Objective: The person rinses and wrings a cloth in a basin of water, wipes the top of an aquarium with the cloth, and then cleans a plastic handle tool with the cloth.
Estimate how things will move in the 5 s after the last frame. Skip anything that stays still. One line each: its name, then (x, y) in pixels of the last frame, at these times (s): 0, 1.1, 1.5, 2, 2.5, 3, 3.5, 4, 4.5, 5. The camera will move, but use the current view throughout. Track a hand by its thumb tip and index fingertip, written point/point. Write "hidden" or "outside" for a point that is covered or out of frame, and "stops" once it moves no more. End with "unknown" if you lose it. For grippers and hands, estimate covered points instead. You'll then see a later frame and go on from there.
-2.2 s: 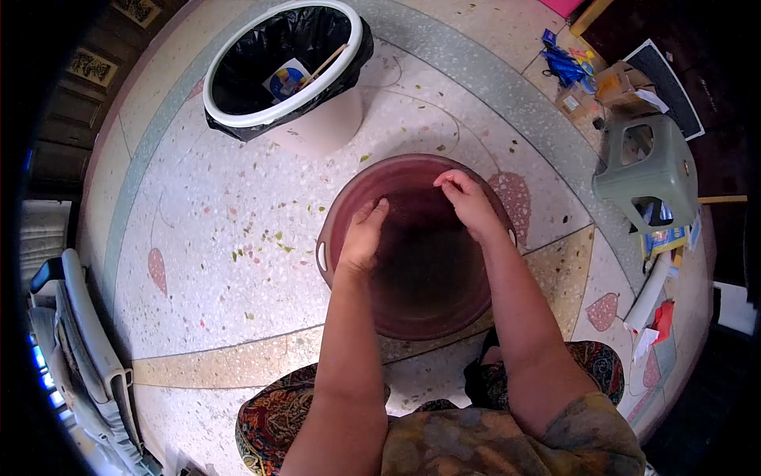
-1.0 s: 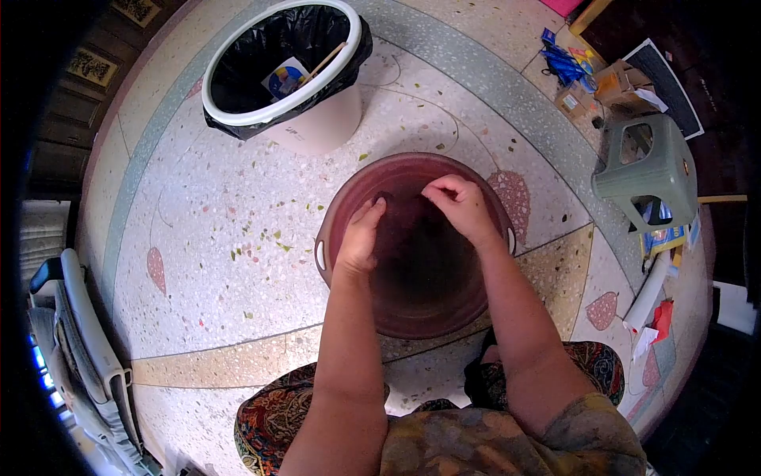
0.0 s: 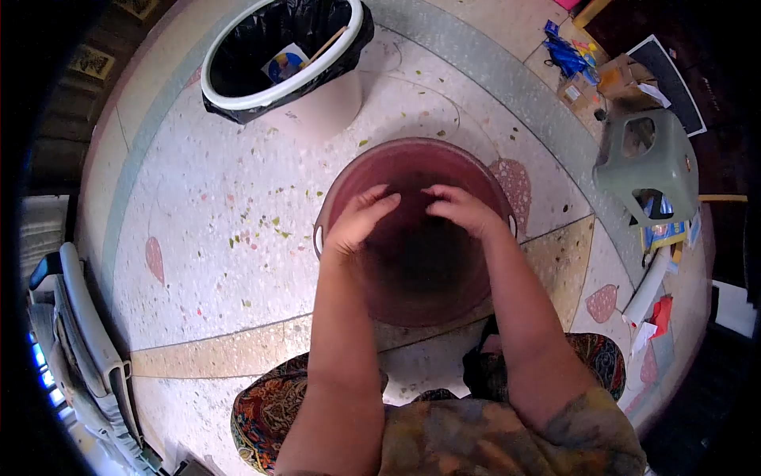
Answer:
dark maroon cloth: (407, 214) (431, 195) (431, 196) (416, 209) (410, 232) (408, 222) (392, 212) (395, 203) (419, 219) (414, 246)
left hand: (396, 198)/(400, 191) (366, 206)/(371, 203) (374, 222)/(368, 198) (386, 229)/(382, 220) (385, 244)/(371, 215) (365, 210)/(384, 195) (369, 190)/(395, 183) (373, 192)/(396, 181) (388, 204)/(387, 207) (390, 234)/(380, 224)
right hand: (428, 210)/(420, 197) (497, 138)/(486, 138) (492, 147)/(485, 143) (449, 201)/(435, 180) (451, 233)/(440, 205) (429, 218)/(403, 193) (381, 230)/(392, 191) (389, 211)/(399, 187) (442, 180)/(439, 193) (439, 247)/(432, 224)

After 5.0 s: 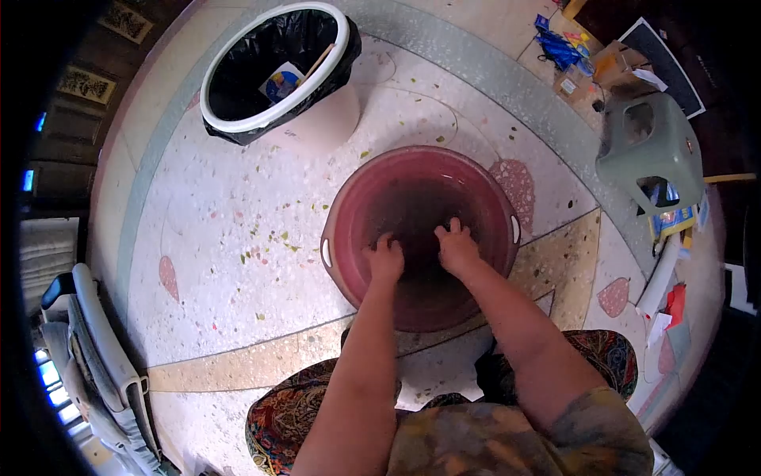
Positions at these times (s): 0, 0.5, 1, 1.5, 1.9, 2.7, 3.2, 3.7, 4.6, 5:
dark maroon cloth: (420, 252) (380, 241) (388, 242) (419, 234) (411, 230) (397, 244) (394, 238) (424, 226) (425, 208) (414, 210)
left hand: (395, 242)/(386, 233) (371, 205)/(396, 195) (384, 204)/(407, 193) (401, 209)/(420, 205) (369, 221)/(362, 219) (378, 220)/(408, 217) (385, 219)/(398, 215) (390, 206)/(401, 215) (407, 200)/(421, 176) (371, 218)/(374, 206)
right hand: (445, 252)/(436, 229) (370, 264)/(379, 243) (382, 241)/(390, 234) (401, 214)/(408, 214) (440, 198)/(452, 202) (393, 261)/(392, 247) (382, 242)/(391, 230) (427, 185)/(423, 198) (432, 239)/(444, 199) (450, 218)/(453, 189)

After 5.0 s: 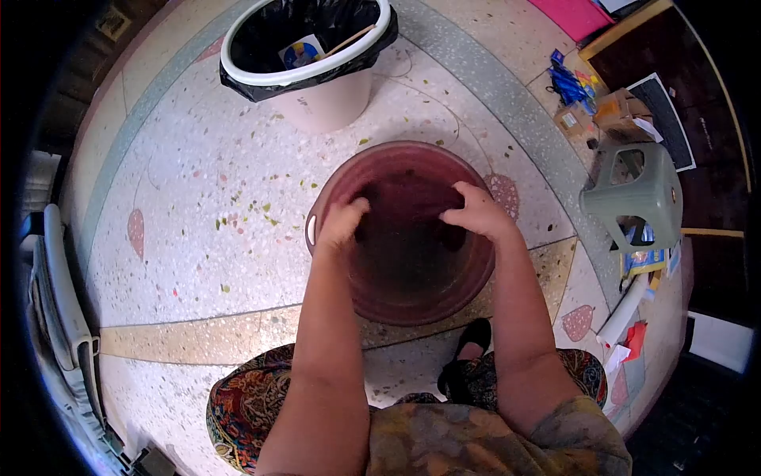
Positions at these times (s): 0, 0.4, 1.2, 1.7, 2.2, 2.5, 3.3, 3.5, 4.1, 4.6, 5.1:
dark maroon cloth: (410, 202) (427, 211) (420, 212) (422, 212) (438, 230) (414, 225) (432, 218) (435, 230) (420, 232) (406, 247) (408, 249)
left hand: (366, 202)/(370, 192) (420, 237)/(423, 237) (412, 226)/(425, 224) (404, 205)/(427, 200) (428, 217)/(439, 231) (436, 243)/(419, 228) (422, 203)/(441, 235) (415, 205)/(447, 237) (449, 246)/(432, 242) (427, 257)/(412, 240) (429, 257)/(416, 236)
right hand: (444, 216)/(449, 190) (437, 184)/(441, 175) (447, 175)/(446, 171) (452, 191)/(430, 170) (431, 187)/(422, 189) (407, 191)/(411, 192) (443, 182)/(421, 169) (438, 186)/(414, 191) (402, 193)/(402, 205) (400, 208)/(404, 214) (408, 205)/(409, 211)

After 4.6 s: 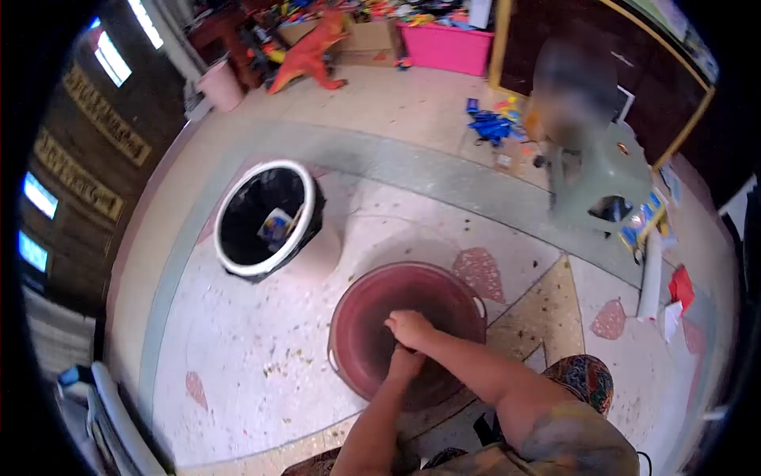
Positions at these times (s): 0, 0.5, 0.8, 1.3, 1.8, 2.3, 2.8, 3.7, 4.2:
dark maroon cloth: (407, 346) (408, 347) (412, 346) (399, 279) (664, 377) hidden hidden hidden hidden
left hand: (427, 347)/(413, 338) (428, 346)/(415, 334) (432, 345)/(414, 332) (416, 309)/(377, 285) (619, 372)/(581, 373) unknown
right hand: (387, 321)/(394, 323) (392, 316)/(397, 320) (395, 316)/(400, 318) (375, 261)/(399, 238) (735, 284)/(672, 240) unknown

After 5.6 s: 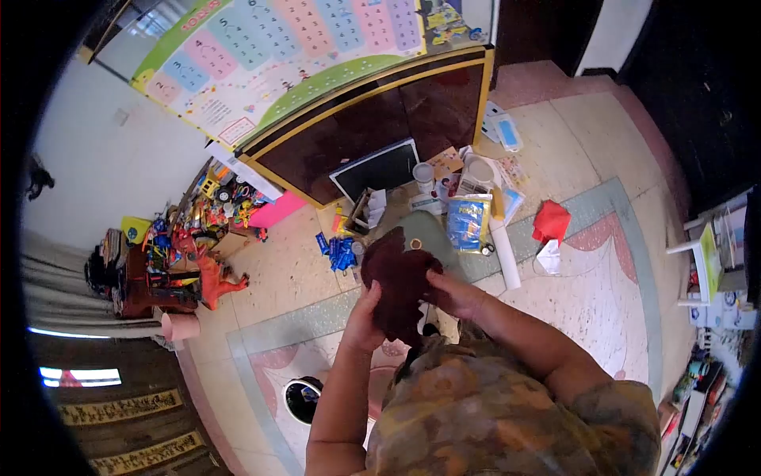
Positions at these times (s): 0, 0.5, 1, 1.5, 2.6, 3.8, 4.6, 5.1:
dark maroon cloth: (398, 283) (389, 267) (331, 248) (344, 219) (391, 113) hidden hidden hidden
left hand: (374, 281)/(390, 265) (344, 270)/(357, 272) (278, 236)/(285, 221) (331, 222)/(300, 180) (370, 110)/(368, 98) unknown
right hand: (426, 272)/(408, 266) (425, 252)/(427, 224) (386, 226)/(375, 201) (369, 199)/(372, 179) (464, 107)/(435, 112) unknown

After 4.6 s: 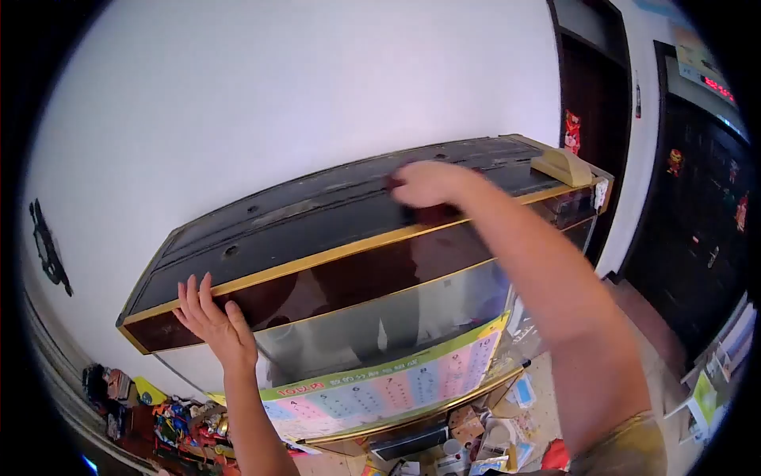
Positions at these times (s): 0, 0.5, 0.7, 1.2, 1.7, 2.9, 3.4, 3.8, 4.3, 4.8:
dark maroon cloth: (422, 202) (481, 174) (422, 194) (333, 218) (227, 264) (133, 271) (123, 309) (124, 309) (115, 289) (169, 268)
left hand: (226, 302)/(206, 275) (221, 304)/(206, 278) (225, 301)/(207, 276) (223, 305)/(204, 281) (224, 307)/(194, 282) (157, 322)/(124, 323) (157, 324)/(124, 323) (158, 324)/(125, 322) (157, 324)/(126, 318) (154, 311)/(132, 295)
right hand: (400, 195)/(404, 191) (468, 148)/(465, 150) (402, 186)/(408, 189) (333, 216)/(320, 215) (207, 257)/(214, 252) (134, 251)/(133, 252) (125, 310)/(120, 305) (125, 305)/(118, 306) (114, 273)/(108, 272) (161, 283)/(162, 264)

